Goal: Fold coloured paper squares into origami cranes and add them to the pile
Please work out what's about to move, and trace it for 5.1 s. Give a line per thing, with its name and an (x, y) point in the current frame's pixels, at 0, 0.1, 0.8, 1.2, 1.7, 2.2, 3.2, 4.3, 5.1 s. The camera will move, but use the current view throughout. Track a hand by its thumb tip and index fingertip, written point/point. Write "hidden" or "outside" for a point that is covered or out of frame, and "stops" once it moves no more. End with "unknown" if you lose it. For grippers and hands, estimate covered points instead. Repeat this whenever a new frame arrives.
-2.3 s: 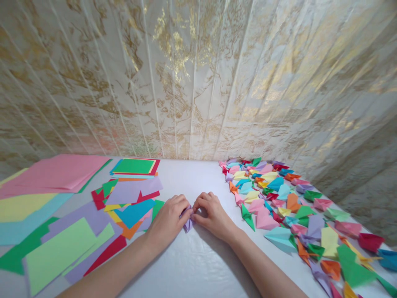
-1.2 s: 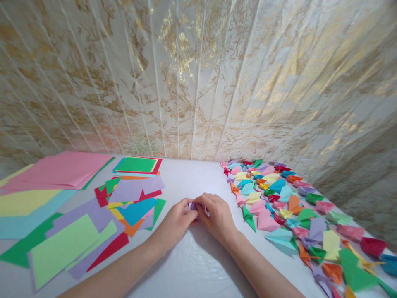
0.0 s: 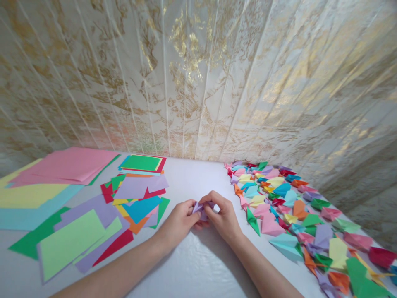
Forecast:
small lavender origami crane: (200, 210) (198, 210) (197, 204) (198, 206) (198, 208) (195, 203) (189, 213) (195, 215) (192, 213)
left hand: (209, 212)/(205, 211) (209, 212)/(204, 211) (204, 203)/(199, 209) (201, 200)/(199, 209) (205, 204)/(201, 210) (198, 204)/(198, 208) (182, 220)/(188, 224) (191, 212)/(193, 218) (191, 205)/(193, 210)
right hand: (206, 206)/(200, 208) (206, 205)/(199, 208) (203, 202)/(203, 204) (202, 199)/(203, 204) (204, 196)/(207, 205) (218, 186)/(215, 197) (197, 215)/(194, 217) (202, 211)/(197, 211) (195, 208)/(196, 209)

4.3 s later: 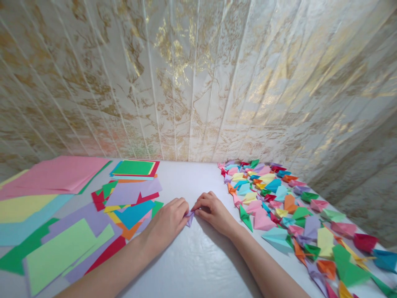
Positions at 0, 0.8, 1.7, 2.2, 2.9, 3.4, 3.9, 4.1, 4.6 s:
small lavender origami crane: (189, 217) (186, 215) (185, 215) (192, 200) (191, 210) (189, 205) (188, 212) (188, 212) (192, 206)
left hand: (185, 214)/(186, 219) (185, 207)/(187, 212) (187, 206)/(186, 213) (190, 200)/(192, 198) (197, 214)/(203, 209) (196, 202)/(198, 209) (185, 205)/(185, 215) (182, 206)/(186, 206) (191, 237)/(193, 213)
right hand: (196, 212)/(190, 212) (189, 210)/(190, 211) (187, 212)/(188, 211) (196, 200)/(198, 205) (195, 206)/(186, 209) (195, 201)/(192, 202) (195, 203)/(192, 204) (195, 204)/(191, 206) (202, 202)/(192, 200)

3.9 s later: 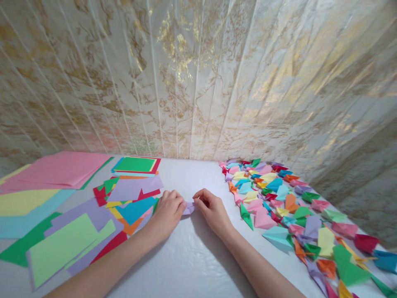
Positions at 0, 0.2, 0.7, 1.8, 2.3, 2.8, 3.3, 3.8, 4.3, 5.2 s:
left hand: (186, 202)/(186, 212) (183, 203)/(187, 203) (191, 233)/(193, 210) (183, 243)/(181, 210) (192, 237)/(194, 205) (192, 237)/(191, 206) (185, 212)/(189, 201) (186, 207)/(190, 204) (185, 209)/(187, 205) (186, 204)/(187, 209)
right hand: (196, 200)/(193, 201) (195, 202)/(192, 203) (203, 199)/(193, 197) (182, 230)/(187, 199) (181, 229)/(186, 198) (192, 224)/(197, 196) (196, 207)/(190, 207) (196, 206)/(191, 207) (195, 206)/(190, 202) (193, 203)/(192, 206)

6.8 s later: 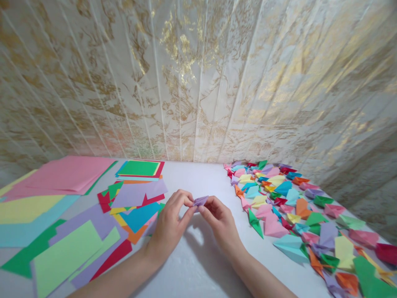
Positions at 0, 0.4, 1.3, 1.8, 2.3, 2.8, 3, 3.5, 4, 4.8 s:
small lavender origami crane: (199, 203) (197, 205) (197, 213) (196, 213) (194, 209) (201, 207) (203, 208) (203, 207) (198, 215) (203, 209)
left hand: (193, 205)/(191, 211) (198, 209)/(196, 215) (198, 210)/(195, 218) (197, 209)/(192, 217) (195, 205)/(192, 213) (201, 210)/(197, 219) (203, 213)/(200, 224) (201, 217)/(196, 227) (197, 208)/(196, 214) (200, 210)/(198, 217)
right hand: (199, 207)/(198, 208) (200, 207)/(200, 206) (199, 207)/(202, 212) (199, 207)/(201, 213) (198, 208)/(199, 218) (199, 207)/(202, 212) (202, 205)/(206, 211) (203, 204)/(204, 211) (196, 213)/(197, 218) (200, 208)/(203, 217)

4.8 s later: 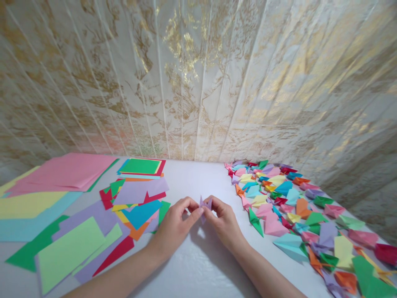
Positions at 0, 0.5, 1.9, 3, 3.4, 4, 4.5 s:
small lavender origami crane: (204, 207) (203, 208) (202, 211) (201, 209) (205, 209) (205, 216) (201, 212)
right hand: (202, 206)/(205, 215) (202, 203)/(206, 212) (202, 205)/(202, 209) (202, 208)/(198, 210) (203, 208)/(200, 212) (200, 207)/(203, 213) (202, 203)/(199, 204)

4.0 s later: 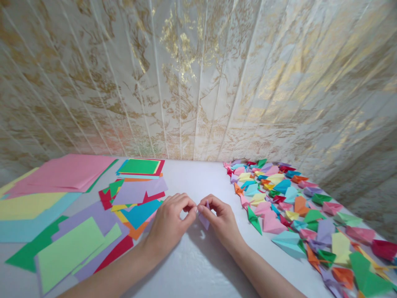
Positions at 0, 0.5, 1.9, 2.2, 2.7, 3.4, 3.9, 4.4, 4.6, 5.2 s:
small lavender origami crane: (203, 215) (200, 211) (198, 207) (197, 203) (198, 202) (197, 208) (200, 215) (199, 212) (199, 209) (196, 208)
left hand: (196, 207)/(194, 215) (200, 206)/(194, 216) (200, 206)/(192, 215) (198, 205)/(194, 211) (197, 205)/(191, 207) (200, 211)/(198, 204) (202, 219)/(192, 231) (203, 217)/(195, 228) (203, 214)/(192, 224) (201, 214)/(195, 221)
right hand: (199, 206)/(201, 212) (200, 202)/(198, 203) (200, 205)/(206, 199) (199, 204)/(202, 205) (199, 205)/(205, 208) (198, 206)/(202, 211) (201, 203)/(204, 214) (202, 200)/(201, 205) (205, 200)/(205, 197) (203, 201)/(204, 210)

